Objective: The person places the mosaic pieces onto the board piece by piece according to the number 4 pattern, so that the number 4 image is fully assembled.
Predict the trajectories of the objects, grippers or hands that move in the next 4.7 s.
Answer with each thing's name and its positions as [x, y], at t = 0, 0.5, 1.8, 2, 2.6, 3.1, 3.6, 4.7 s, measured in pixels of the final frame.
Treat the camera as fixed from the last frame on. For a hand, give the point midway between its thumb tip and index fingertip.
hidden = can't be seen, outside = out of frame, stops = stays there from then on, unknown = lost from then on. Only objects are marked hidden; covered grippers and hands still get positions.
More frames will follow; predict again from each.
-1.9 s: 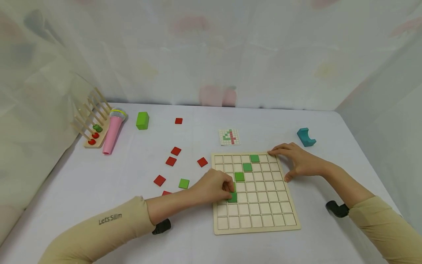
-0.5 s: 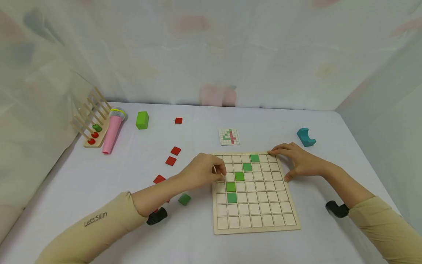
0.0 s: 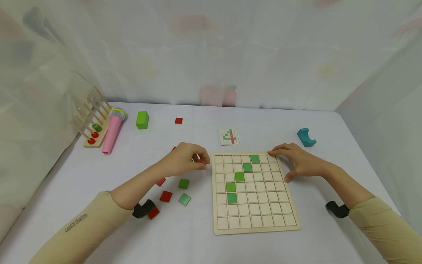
lime green square tile: [184, 183] [184, 183] [183, 183] [183, 183] [185, 179] [197, 179] [212, 186] [244, 196]
left hand: [202, 167] [183, 174] [179, 184] [179, 185] [180, 181] [193, 182] [209, 184] [241, 197]

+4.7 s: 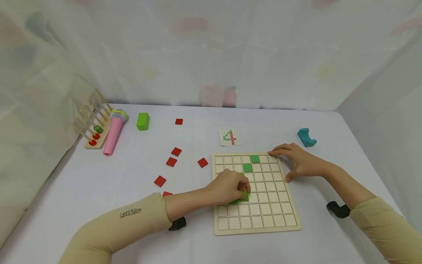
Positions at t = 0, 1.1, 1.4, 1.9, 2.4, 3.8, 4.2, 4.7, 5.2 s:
left hand: [242, 197] [239, 194] [228, 179] [202, 177] [187, 195] [181, 200] [181, 198] [183, 197] [187, 198]

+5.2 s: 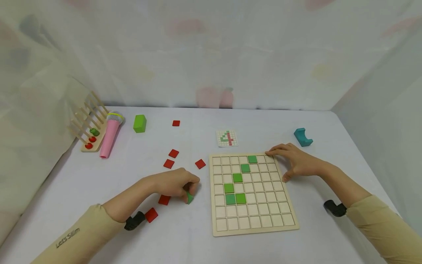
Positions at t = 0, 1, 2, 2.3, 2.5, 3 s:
green square tile: [190, 197] [242, 194] [252, 198] stops
left hand: [185, 199] [239, 193] [248, 197] [249, 199] [248, 199] [236, 170]

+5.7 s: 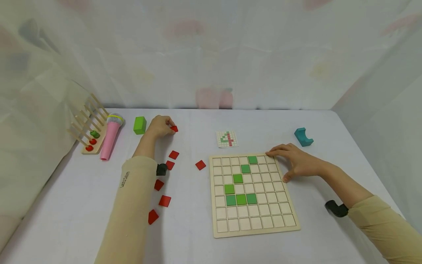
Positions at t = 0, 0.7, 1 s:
red square tile: [174, 128] [179, 129] [191, 127]
left hand: [168, 129] [172, 129] [184, 127]

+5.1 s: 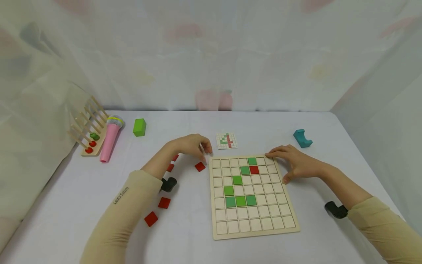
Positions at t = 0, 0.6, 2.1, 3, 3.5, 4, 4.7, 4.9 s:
red square tile: [200, 166] [200, 166] [199, 164] [231, 166] [251, 172] [261, 168] [258, 178] [258, 178]
left hand: [203, 158] [197, 165] [196, 162] [229, 166] [248, 171] [258, 167] [255, 175] [255, 176]

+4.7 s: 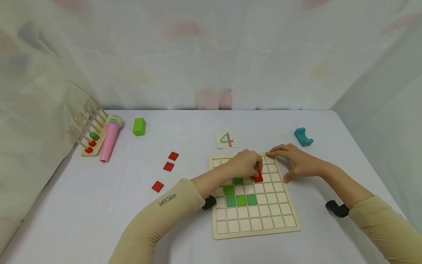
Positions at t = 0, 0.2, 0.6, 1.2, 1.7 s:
left hand: [255, 175] [255, 175] [255, 177] [247, 164] [211, 145]

